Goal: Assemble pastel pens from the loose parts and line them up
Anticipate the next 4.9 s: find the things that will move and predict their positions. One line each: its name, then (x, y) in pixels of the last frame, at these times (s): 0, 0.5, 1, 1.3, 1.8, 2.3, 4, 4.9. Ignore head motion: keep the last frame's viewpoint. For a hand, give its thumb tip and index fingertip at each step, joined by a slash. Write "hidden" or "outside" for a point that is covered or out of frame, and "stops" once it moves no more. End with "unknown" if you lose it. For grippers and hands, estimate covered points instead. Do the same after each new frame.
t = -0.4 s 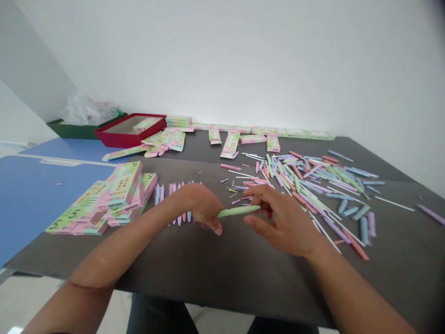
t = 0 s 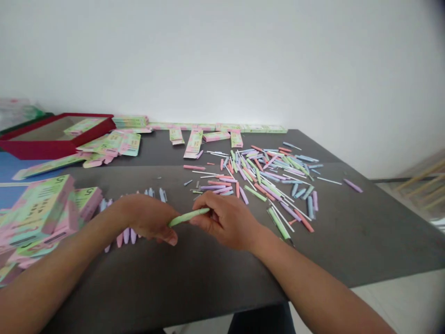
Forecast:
green tapered pen barrel: (193, 214) (190, 213) (191, 212) (190, 210) (194, 208) (193, 209) (209, 209) (219, 198)
left hand: (170, 241)/(166, 241) (166, 239)/(163, 240) (170, 238)/(167, 238) (171, 238)/(166, 237) (170, 239)/(169, 234) (171, 239)/(167, 236) (173, 244)/(172, 234) (169, 242)/(172, 232)
right hand: (192, 223)/(195, 214) (191, 222)/(188, 211) (191, 218)/(187, 208) (189, 220)/(186, 207) (192, 213)/(185, 208) (194, 214)/(186, 210) (201, 219)/(190, 210) (218, 201)/(202, 201)

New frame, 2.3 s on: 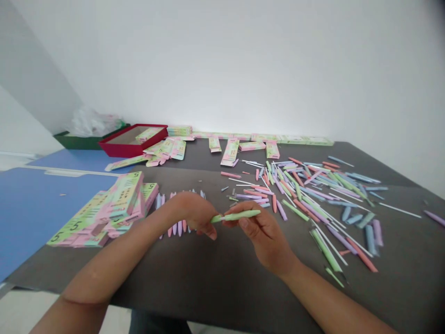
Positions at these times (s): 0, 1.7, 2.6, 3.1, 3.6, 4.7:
green tapered pen barrel: (242, 215) (259, 218) (270, 209) (275, 192) (251, 200) hidden
left hand: (213, 239)/(208, 235) (214, 244)/(212, 234) (212, 241)/(212, 232) (209, 237)/(213, 227) (211, 238)/(210, 233) (213, 242)/(215, 232)
right hand: (243, 220)/(234, 215) (250, 226)/(240, 216) (269, 212)/(251, 209) (277, 187)/(274, 185) (248, 206)/(246, 193) (286, 189)/(288, 191)

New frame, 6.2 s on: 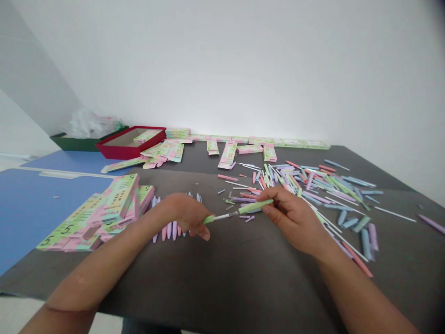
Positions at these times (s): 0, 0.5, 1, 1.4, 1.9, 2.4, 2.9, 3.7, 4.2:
green pen body with refill: (209, 219) (210, 220) (211, 223) (212, 225) (213, 227) (214, 229) (215, 230) (215, 230) hidden
green tapered pen barrel: (255, 207) (253, 209) (246, 216) (233, 222) (233, 223) (234, 225) (233, 226) stops
right hand: (264, 208)/(258, 202) (263, 210)/(256, 203) (257, 220)/(248, 216) (241, 227)/(235, 223) (238, 228)/(234, 224) (231, 229)/(238, 228) (238, 230)/(237, 227) (237, 234)/(239, 229) (236, 234)/(243, 233)

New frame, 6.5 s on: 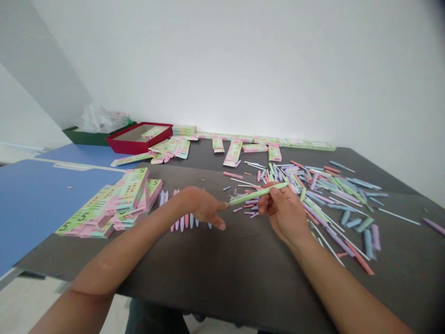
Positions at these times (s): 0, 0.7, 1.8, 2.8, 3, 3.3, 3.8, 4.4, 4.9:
green pen body with refill: (245, 199) (240, 203) (241, 203) (214, 198) (210, 197) (207, 195) (201, 192) stops
green pen tube: (295, 215) (295, 215) (295, 215) (295, 215) (295, 215) (295, 215) (295, 215) (293, 196) (253, 210)
right hand: (271, 189)/(265, 190) (270, 191)/(263, 192) (272, 191)/(266, 191) (217, 222)/(217, 212) (204, 215)/(207, 204) (193, 207)/(196, 194) (214, 206)/(214, 199) (296, 200)/(296, 198) (261, 203)/(253, 206)

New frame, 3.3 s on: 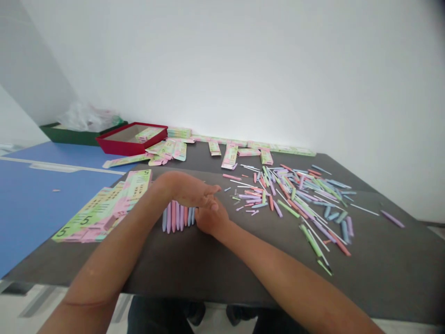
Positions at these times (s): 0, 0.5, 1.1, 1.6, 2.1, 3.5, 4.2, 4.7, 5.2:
green pen tube: (288, 209) (288, 209) (288, 194) (264, 204) hidden (232, 206) (230, 213) stops
right hand: (198, 207)/(199, 195) (219, 205)/(217, 199) (289, 198)/(288, 196) (264, 200)/(256, 203) (235, 211)/(238, 215) (269, 180)/(269, 176) (301, 189)/(297, 185) (321, 193)/(320, 195) (306, 205)/(308, 204)

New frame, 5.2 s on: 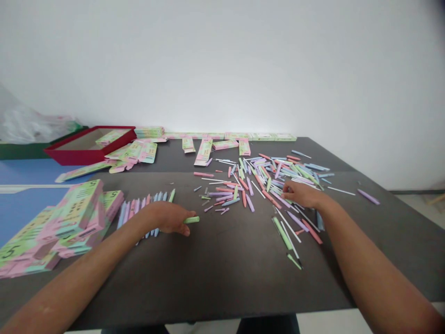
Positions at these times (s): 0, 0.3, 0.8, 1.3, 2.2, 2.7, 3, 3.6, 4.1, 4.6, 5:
small metal pen spring: hidden hidden hidden hidden hidden hidden hidden hidden (227, 163) (204, 214) (201, 214)
left hand: (186, 235)/(195, 215) (187, 234)/(195, 216) (189, 234)/(196, 216) (188, 235)/(196, 216) (187, 237)/(196, 217) (187, 238)/(197, 217) (187, 239)/(197, 218) (187, 239)/(197, 217) (182, 241)/(198, 219) stops
right hand: (282, 196)/(285, 195) (282, 196)/(286, 196) (265, 185)/(262, 176) (272, 183)/(269, 178) (240, 171)/(239, 165) (239, 171)/(239, 167) (236, 177)/(231, 173) (230, 170)/(231, 169) (229, 166)/(227, 162) (210, 222)/(208, 219) (202, 210)/(203, 210)

